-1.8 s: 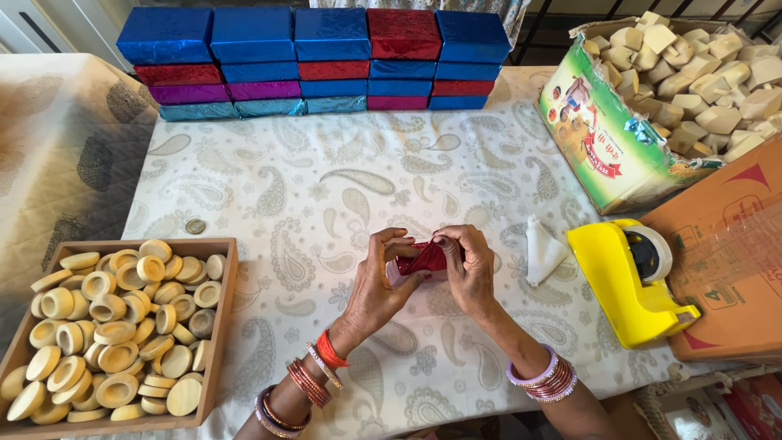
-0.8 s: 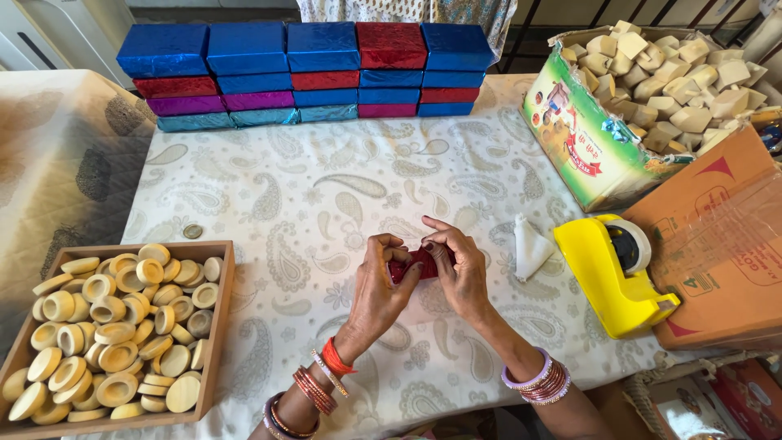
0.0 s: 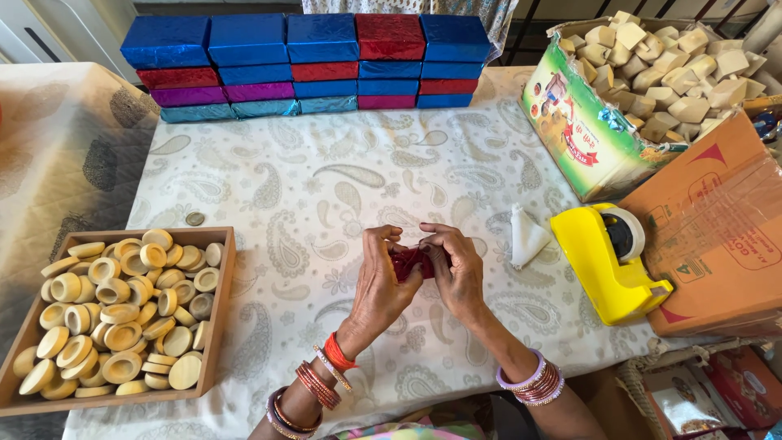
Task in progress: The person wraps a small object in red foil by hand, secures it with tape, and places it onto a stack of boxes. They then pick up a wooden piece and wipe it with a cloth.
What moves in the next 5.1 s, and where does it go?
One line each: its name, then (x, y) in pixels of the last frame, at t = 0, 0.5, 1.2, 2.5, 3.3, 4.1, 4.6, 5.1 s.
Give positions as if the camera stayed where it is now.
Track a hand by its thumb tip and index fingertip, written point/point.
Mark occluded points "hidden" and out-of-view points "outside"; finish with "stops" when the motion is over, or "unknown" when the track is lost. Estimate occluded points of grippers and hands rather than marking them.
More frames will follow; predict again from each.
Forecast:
small box wrapped in red foil: (412, 263) (411, 266) (409, 270) (414, 246) (417, 257) (412, 257) (415, 268) (416, 247)
left hand: (417, 267)/(397, 230) (414, 267)/(395, 235) (411, 270)/(394, 240) (404, 268)/(407, 244) (409, 275)/(410, 244) (378, 292)/(408, 274) (377, 289)/(405, 276) (388, 249)/(390, 214)
right hand: (430, 246)/(425, 244) (431, 247)/(425, 245) (432, 252)/(429, 250) (426, 281)/(424, 272) (424, 269)/(425, 259) (460, 289)/(455, 251) (454, 286)/(443, 262) (463, 244)/(460, 220)

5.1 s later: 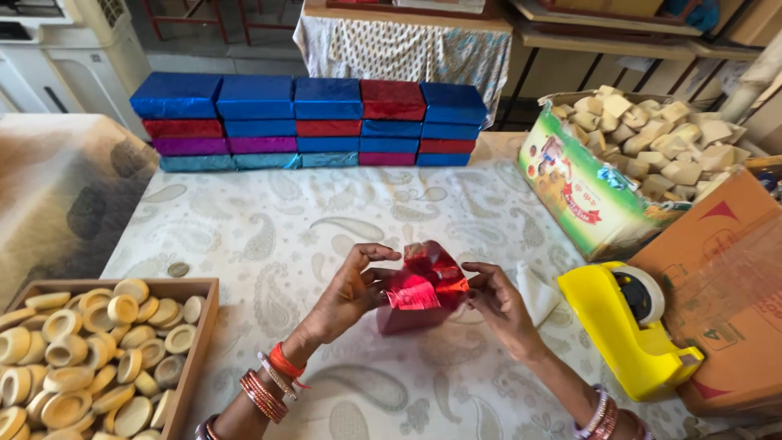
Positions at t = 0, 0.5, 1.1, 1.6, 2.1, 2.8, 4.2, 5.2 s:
left hand: (390, 297)/(393, 258) (393, 297)/(387, 271) (384, 299)/(407, 279) (416, 332)/(421, 292) (421, 328)/(423, 290) (412, 322)/(422, 305) (419, 318)/(430, 293) (420, 311)/(426, 290)
right hand: (471, 295)/(466, 269) (477, 288)/(478, 268) (472, 294)/(462, 285) (465, 325)/(466, 280) (457, 330)/(458, 270) (457, 343)/(466, 292) (464, 335)/(472, 285) (447, 282)/(429, 266)

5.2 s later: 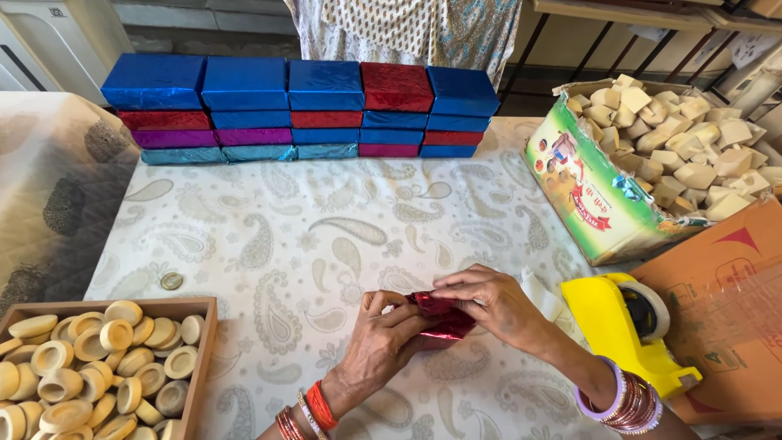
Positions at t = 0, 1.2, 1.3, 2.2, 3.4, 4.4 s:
left hand: (426, 342)/(434, 320) (422, 334)/(429, 327) (421, 335)/(429, 328) (420, 337)/(422, 317) (421, 337)/(421, 302) (423, 338)/(430, 312)
right hand: (455, 308)/(436, 292) (458, 321)/(441, 313) (458, 320)/(441, 312) (459, 322)/(442, 312) (456, 304)/(459, 287) (480, 321)/(449, 304)

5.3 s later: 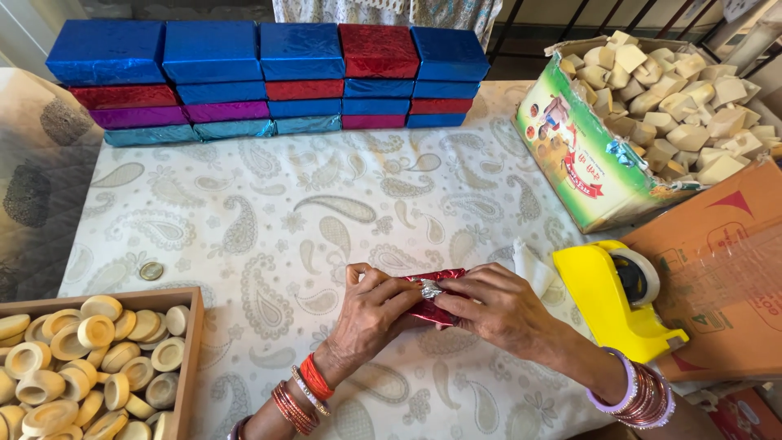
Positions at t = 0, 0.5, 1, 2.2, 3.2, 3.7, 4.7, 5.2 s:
small box wrapped in red foil: (433, 301) (431, 301) (429, 298) (427, 305) (427, 308) (439, 315) (430, 322) (411, 297)
left hand: (422, 319)/(421, 293) (425, 323)/(421, 294) (427, 324)/(421, 302) (420, 313)/(414, 309) (424, 316)/(412, 277) (431, 335)/(435, 297) (416, 379)/(429, 368) (408, 373)/(425, 352)
right hand: (451, 324)/(440, 296) (446, 338)/(449, 292) (448, 310)/(443, 299) (435, 288)/(434, 283) (433, 285)/(429, 280) (436, 300)/(437, 298) (446, 357)/(445, 351) (436, 341)/(431, 331)

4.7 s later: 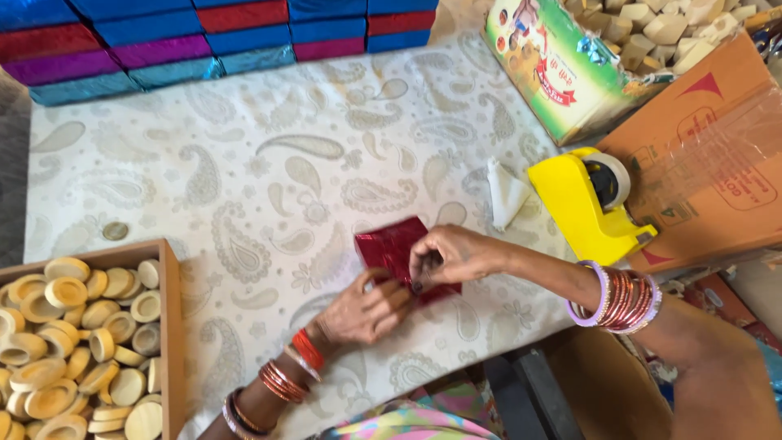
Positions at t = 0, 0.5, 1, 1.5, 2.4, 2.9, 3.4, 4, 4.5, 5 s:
small box wrapped in red foil: (403, 258) (383, 237) (382, 238) (380, 246) stops
small piece of clear tape: hidden hidden hidden hidden hidden hidden (633, 238) (639, 258) (565, 266) (486, 274)
left hand: (395, 313)/(406, 299) (388, 308)/(401, 286) (386, 290)/(386, 252) (392, 291)/(388, 254) (386, 285)/(390, 247) (391, 289)/(394, 253) stops
right hand: (422, 289)/(421, 283) (413, 276)/(408, 268) (409, 279)/(405, 266) (401, 276)/(395, 246) (672, 258)/(667, 248) (647, 265)/(636, 242) (646, 240)/(651, 236) (655, 273)/(656, 255) (636, 273)/(655, 248) (587, 292)/(585, 285)

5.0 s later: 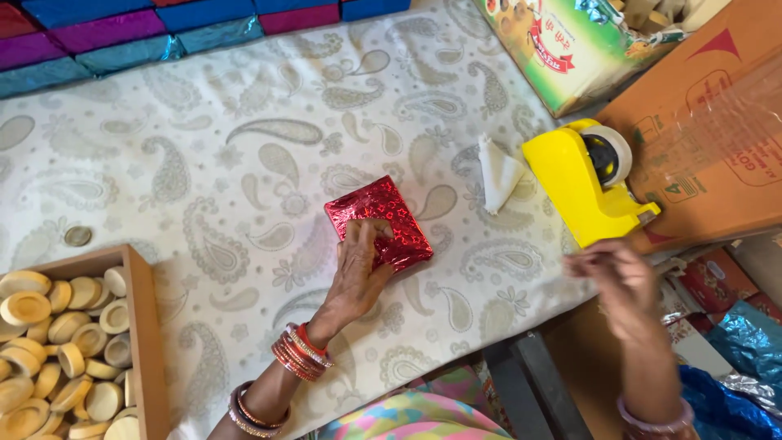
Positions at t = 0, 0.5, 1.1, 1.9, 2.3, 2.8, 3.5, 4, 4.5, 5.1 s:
small box wrapped in red foil: (379, 227) (376, 228) (376, 229) (379, 230) (380, 232) (382, 234) (383, 201) (373, 196) stops
small piece of clear tape: (487, 248) (400, 260) (395, 250) hidden hidden hidden hidden hidden hidden hidden
left hand: (386, 270)/(390, 236) (383, 271)/(390, 233) (385, 271)/(390, 232) (387, 274)/(393, 235) (392, 273)/(394, 247) (317, 204)/(313, 185) (320, 181)/(325, 169) (328, 186)/(310, 166) (365, 211)/(340, 172) (271, 159)/(272, 151)
right hand: (593, 262)/(591, 255) (411, 269)/(404, 262) (406, 257)/(399, 250) (400, 248)/(414, 198) (431, 237)/(430, 206) (412, 290)/(405, 264) (432, 205)/(429, 173) (439, 178)/(430, 162) (390, 240)/(388, 186) (392, 230)/(385, 181)

